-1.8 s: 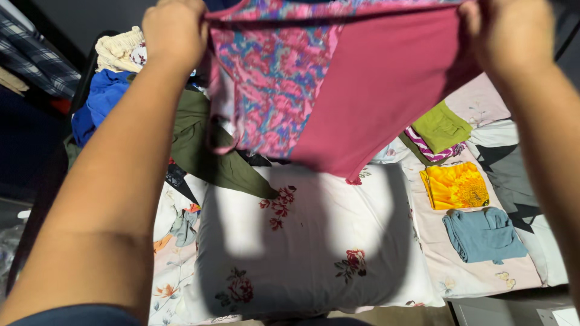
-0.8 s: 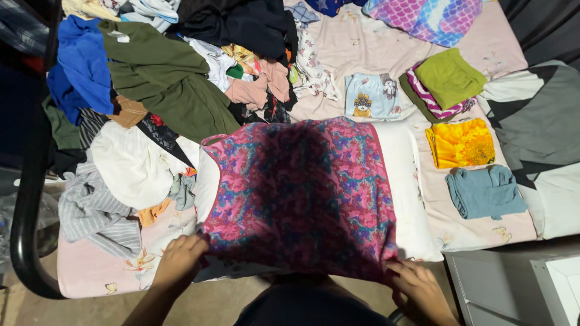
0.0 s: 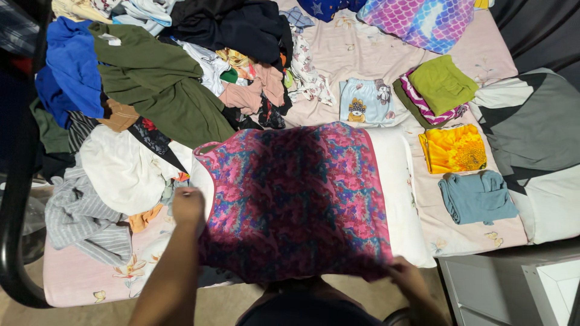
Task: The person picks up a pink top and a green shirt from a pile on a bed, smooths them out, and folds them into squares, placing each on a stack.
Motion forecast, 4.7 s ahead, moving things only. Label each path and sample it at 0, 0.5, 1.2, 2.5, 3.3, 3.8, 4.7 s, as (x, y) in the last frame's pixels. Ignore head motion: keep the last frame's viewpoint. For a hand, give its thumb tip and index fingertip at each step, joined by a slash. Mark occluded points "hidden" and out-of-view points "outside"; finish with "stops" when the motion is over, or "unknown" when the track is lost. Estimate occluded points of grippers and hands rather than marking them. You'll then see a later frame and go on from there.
pink patterned tank top: (297, 203) (295, 204) (299, 181) (299, 183) (302, 215) stops
left hand: (198, 189)/(193, 191) (254, 275)/(269, 257) (249, 212)/(251, 202) (244, 226)/(224, 219) (223, 210)/(206, 194) (249, 164)/(246, 159) (247, 164)/(245, 160)
right hand: (381, 265)/(385, 263) (379, 267)/(378, 262) (381, 203)/(378, 198) (377, 216)/(381, 221) (397, 229)/(401, 228) (367, 154)/(372, 151) (360, 155)/(365, 142)

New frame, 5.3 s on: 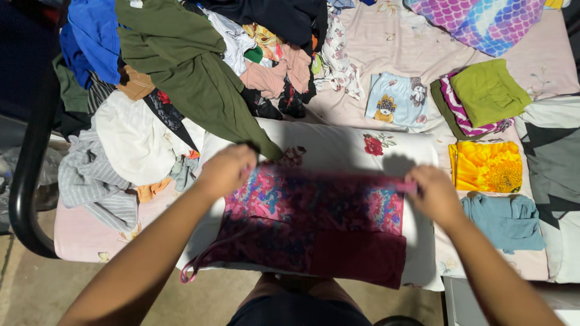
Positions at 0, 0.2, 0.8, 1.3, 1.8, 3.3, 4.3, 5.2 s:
pink patterned tank top: (313, 226) (314, 234) (310, 241) (305, 240) (312, 236) (324, 221) (285, 220) (271, 215)
left hand: (247, 174)/(251, 168) (246, 216)/(255, 207) (242, 225)/(250, 203) (186, 191)/(201, 180) (258, 242)/(256, 208) (349, 224)/(343, 195) (263, 205)/(283, 209) (265, 201)/(266, 196)
right hand: (410, 192)/(408, 182) (401, 243)/(395, 229) (403, 254)/(408, 241) (380, 231)/(396, 231) (396, 219)/(403, 226) (394, 228)/(392, 214) (302, 241)/(297, 212) (287, 218)/(287, 203)

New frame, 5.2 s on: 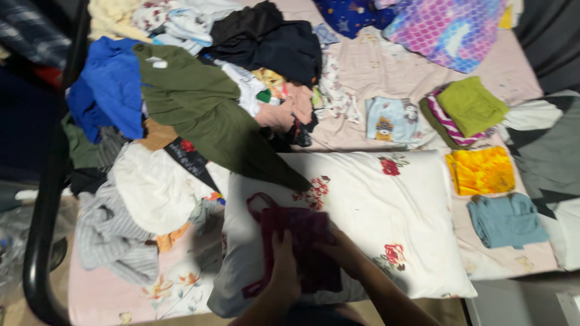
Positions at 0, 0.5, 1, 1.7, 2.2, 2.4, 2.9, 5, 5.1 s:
pink patterned tank top: (299, 246) (357, 213) (359, 227) (551, 232) (566, 218) (562, 228) stops
olive green printed shirt: (204, 109) (204, 109) (204, 109) (204, 109) (204, 109) (204, 109) (212, 127) (388, 226) (400, 226)
left hand: (289, 233)/(286, 228) (318, 192)/(334, 197) (330, 225)/(334, 212) (483, 236)/(479, 228) (452, 209)/(459, 208) (404, 203)/(399, 192) (256, 158)/(238, 168) (354, 218)/(342, 213) (376, 208)/(364, 205)
right hand: (314, 246)/(309, 232) (347, 249)/(334, 234) (370, 231)/(370, 225) (545, 231)/(541, 222) (536, 219)/(528, 214) (483, 190)/(475, 186) (328, 188)/(322, 183) (451, 171)/(442, 171) (474, 170)/(465, 167)

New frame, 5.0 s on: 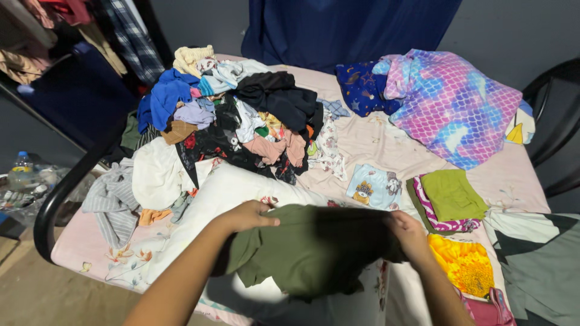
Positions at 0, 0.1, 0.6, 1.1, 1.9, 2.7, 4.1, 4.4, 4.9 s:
olive green printed shirt: (308, 246) (311, 243) (305, 248) (247, 176) (263, 138) (221, 138) (256, 163) (264, 162) (260, 165)
left hand: (277, 224)/(273, 221) (288, 212)/(286, 213) (308, 169)/(320, 183) (304, 106)/(325, 100) (290, 105)/(295, 105) (274, 52)/(291, 65) (291, 145)/(289, 140) (299, 156)/(310, 142) (297, 144)/(304, 140)
right hand: (388, 223)/(383, 222) (398, 220)/(394, 217) (336, 239)/(327, 217) (314, 151)/(338, 98) (351, 104)/(353, 80) (265, 215)/(293, 210) (306, 148)/(310, 125) (320, 150)/(319, 140) (292, 174)/(314, 163)

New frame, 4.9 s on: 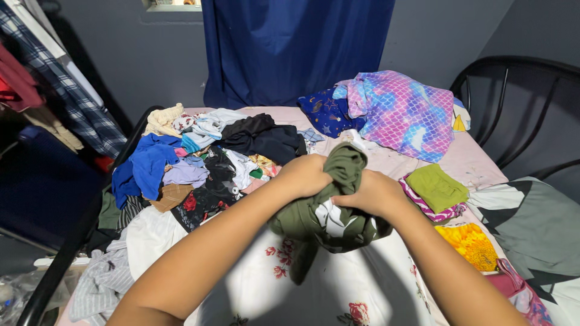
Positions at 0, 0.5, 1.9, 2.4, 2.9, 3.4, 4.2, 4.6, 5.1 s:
olive green printed shirt: (331, 206) (332, 202) (324, 210) (351, 230) (362, 227) (333, 196) (301, 180) (331, 213) (321, 190)
left hand: (328, 178)/(331, 172) (334, 168)/(335, 158) (294, 182)/(313, 183) (282, 289)/(303, 276) (325, 291)/(322, 286) (296, 219)/(290, 210) (306, 118)/(327, 126) (275, 171)/(290, 167) (258, 154)/(277, 151)
right hand: (335, 206)/(347, 190) (330, 185)/(340, 173) (359, 219)/(355, 211) (418, 168)/(394, 169) (380, 212)/(385, 210) (381, 194)/(361, 189) (341, 196)/(331, 189) (381, 168)/(370, 169) (398, 179)/(395, 172)

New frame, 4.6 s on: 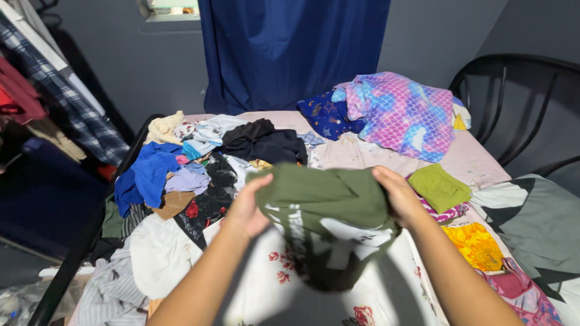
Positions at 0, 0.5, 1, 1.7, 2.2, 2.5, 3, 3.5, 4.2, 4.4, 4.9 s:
olive green printed shirt: (328, 217) (318, 195) (277, 182) (261, 229) (282, 210) (322, 189) (299, 194) (263, 208) (294, 187) (308, 182) (297, 194)
left hand: (271, 178)/(286, 173) (253, 161)/(273, 158) (195, 149)/(246, 124) (244, 184)/(278, 176) (259, 178)/(287, 181) (265, 222)/(251, 225) (244, 156)/(255, 169) (225, 97)/(297, 123) (188, 122)/(259, 116) (229, 162)/(244, 119) (288, 175)/(298, 126)
right hand: (376, 171)/(366, 173) (395, 182)/(391, 175) (324, 213)/(322, 205) (316, 220)/(315, 217) (341, 161)/(332, 144) (419, 90)/(416, 81) (464, 99)/(468, 83) (353, 147)/(346, 154) (366, 131)/(348, 127) (439, 69)/(439, 69) (322, 157)/(320, 148)

